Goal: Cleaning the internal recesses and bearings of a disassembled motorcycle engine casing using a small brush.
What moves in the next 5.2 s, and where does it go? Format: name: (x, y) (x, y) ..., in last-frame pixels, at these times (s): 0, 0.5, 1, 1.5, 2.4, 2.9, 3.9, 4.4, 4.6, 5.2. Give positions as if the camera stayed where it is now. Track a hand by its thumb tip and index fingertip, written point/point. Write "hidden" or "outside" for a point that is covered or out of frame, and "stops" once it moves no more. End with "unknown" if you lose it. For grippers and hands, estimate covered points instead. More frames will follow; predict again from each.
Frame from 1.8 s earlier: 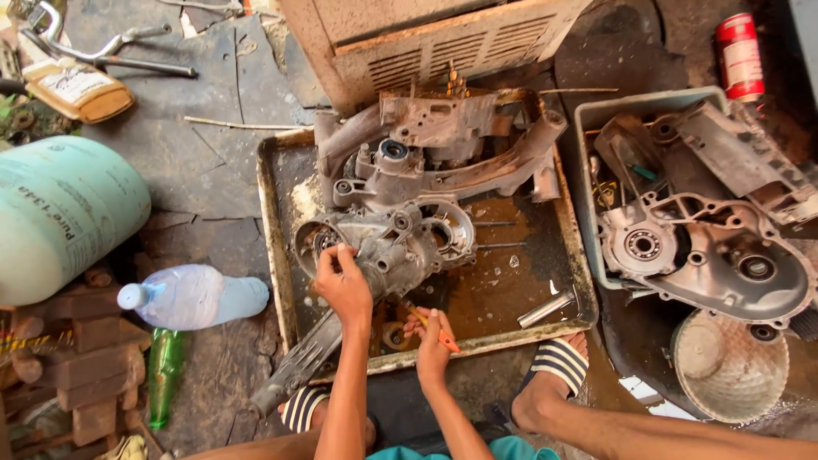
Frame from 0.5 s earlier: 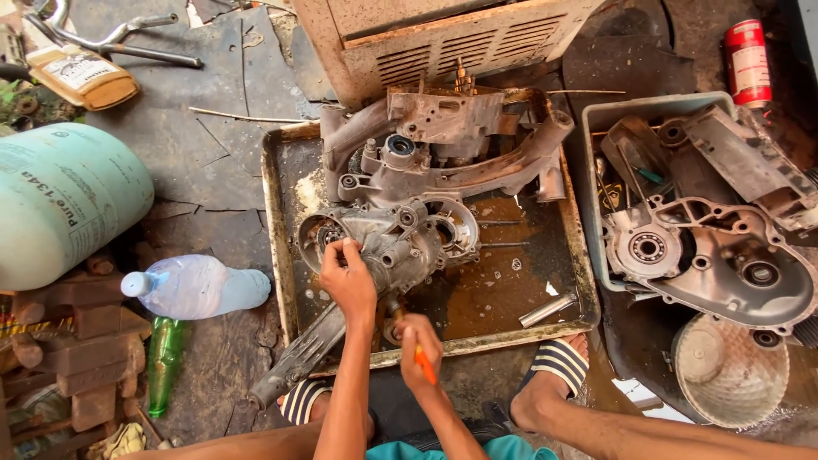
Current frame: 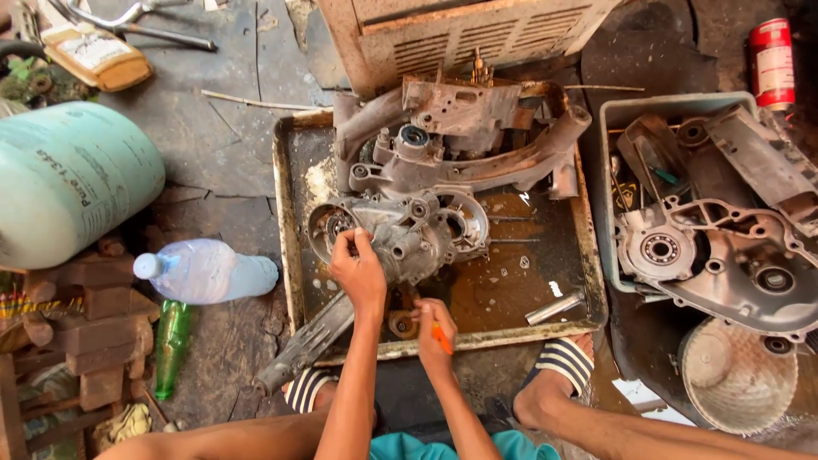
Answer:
small orange-handled paintbrush: (432, 325) (431, 327) (447, 316) (459, 310) (434, 318) (464, 317) (439, 310) (459, 273) (466, 263) (453, 277)
right hand: (426, 308)/(414, 306) (431, 310)/(417, 308) (448, 304)/(433, 300) (465, 305)/(452, 299) (437, 307)/(423, 307) (471, 308)/(456, 302) (443, 301)/(422, 299) (460, 256)/(440, 259) (464, 245)/(446, 253) (439, 264)/(433, 265)

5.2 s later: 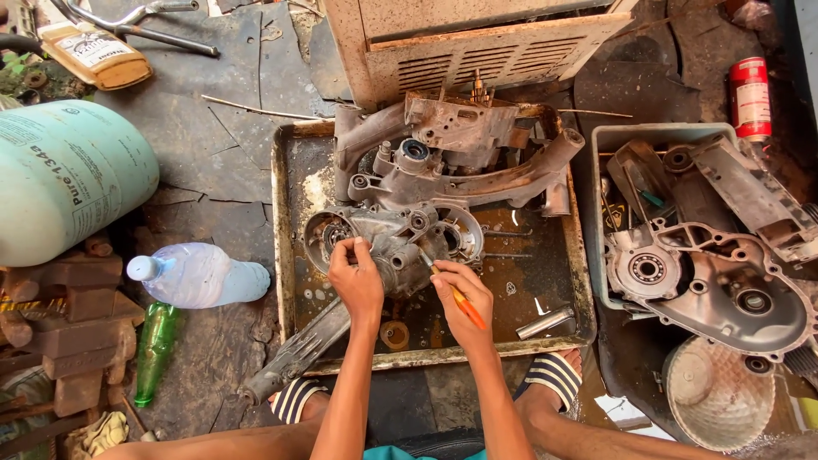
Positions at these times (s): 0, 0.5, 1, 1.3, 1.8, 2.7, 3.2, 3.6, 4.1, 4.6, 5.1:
small orange-handled paintbrush: (451, 289) (466, 276) (481, 264) (480, 261) (483, 258) (480, 277) (479, 281) (478, 286) (476, 296) (471, 308) (471, 314)
right hand: (437, 276)/(431, 276) (464, 259)/(447, 261) (477, 242)/(455, 252) (482, 241)/(459, 253) (484, 239)/(464, 252) (485, 258)/(464, 266) (486, 265)/(462, 273) (486, 271)/(462, 275) (484, 281)/(460, 284) (483, 297)/(455, 299) (481, 301)/(454, 306)

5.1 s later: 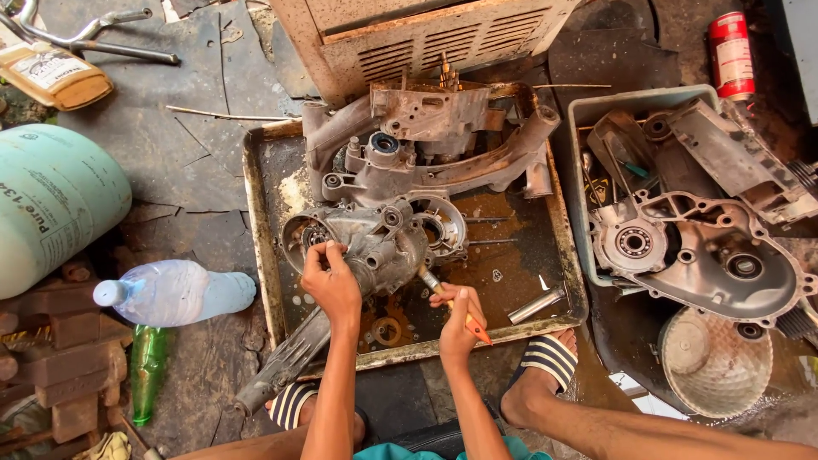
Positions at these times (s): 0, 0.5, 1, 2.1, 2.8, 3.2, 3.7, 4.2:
small orange-handled paintbrush: (455, 305) (452, 309) (449, 311) (427, 330) (441, 310) (438, 294) (442, 276) (440, 261)
right hand: (465, 292)/(438, 299) (462, 294)/(437, 304) (456, 294)/(433, 301) (430, 317)/(407, 318) (449, 303)/(446, 287) (448, 292)/(423, 304) (437, 262)/(422, 283) (432, 248)/(439, 280)

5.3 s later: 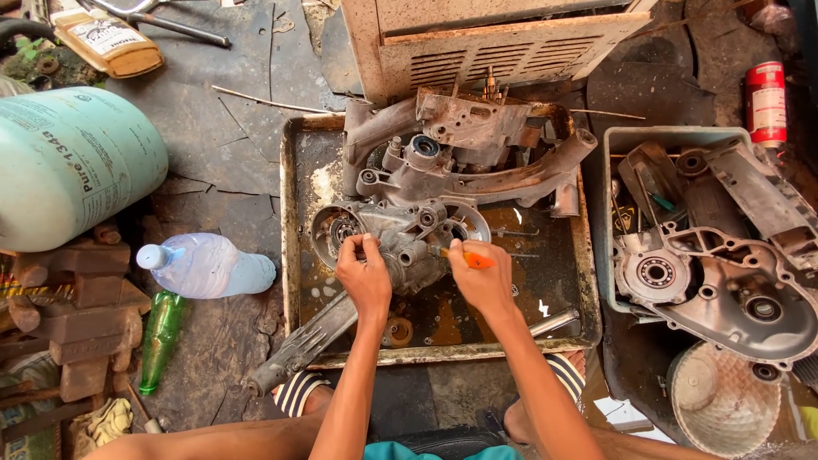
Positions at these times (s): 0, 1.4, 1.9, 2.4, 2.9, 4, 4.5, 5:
small orange-handled paintbrush: (463, 257) (469, 273) (469, 274) (472, 269) (477, 262) (466, 270) (459, 282) (483, 298)
right hand: (456, 245)/(469, 277) (460, 256)/(456, 286) (458, 257)/(451, 286) (460, 256)/(455, 285) (474, 254)/(475, 284) (458, 254)/(457, 285) (448, 263)/(448, 291) (493, 288)/(471, 312)

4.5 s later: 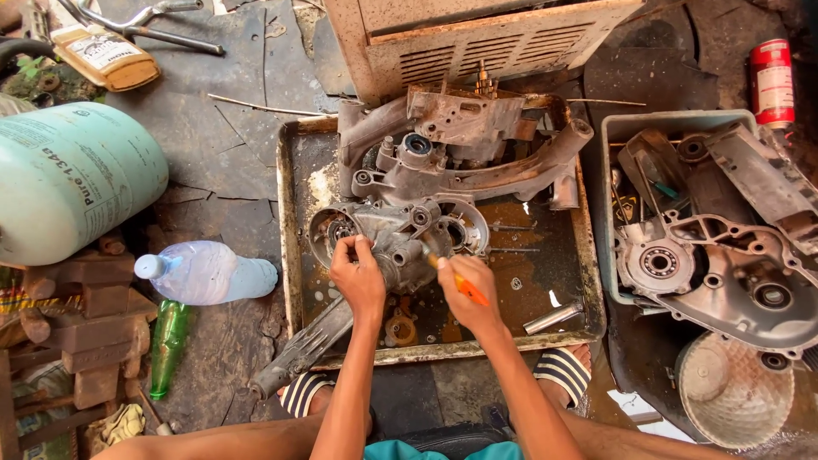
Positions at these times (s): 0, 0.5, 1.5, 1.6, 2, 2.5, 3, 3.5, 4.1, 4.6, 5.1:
small orange-handled paintbrush: (455, 279) (481, 293) (482, 271) (480, 271) (480, 267) (484, 282) (485, 300) (471, 322) (453, 326) (455, 317) (479, 321)
right hand: (443, 260)/(444, 288) (490, 283)/(469, 308) (479, 259)/(464, 284) (479, 258)/(464, 285) (477, 257)/(468, 285) (482, 269)/(473, 296) (487, 287)/(475, 313) (473, 311)/(458, 327) (456, 314)/(442, 337) (458, 307)/(446, 328) (481, 312)/(473, 333)

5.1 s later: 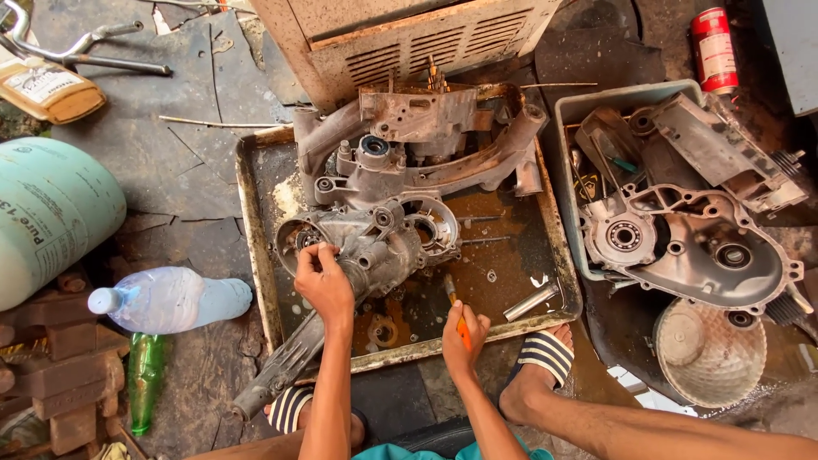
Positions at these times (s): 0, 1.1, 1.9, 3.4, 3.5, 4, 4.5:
small orange-handled paintbrush: (458, 313) (456, 300) (436, 299) (449, 269) (454, 279) (474, 311) (461, 298)
left hand: (326, 246)/(338, 252) (323, 247)/(336, 254) (322, 248)/(335, 252) (322, 247)/(336, 252) (323, 247)/(336, 252) (323, 246)/(336, 250) (307, 258)/(327, 256)
right hand: (459, 304)/(453, 326) (462, 292)/(443, 313) (447, 295)/(433, 322) (454, 263)/(442, 289) (455, 266)/(445, 294) (479, 300)/(460, 318) (465, 287)/(449, 306)

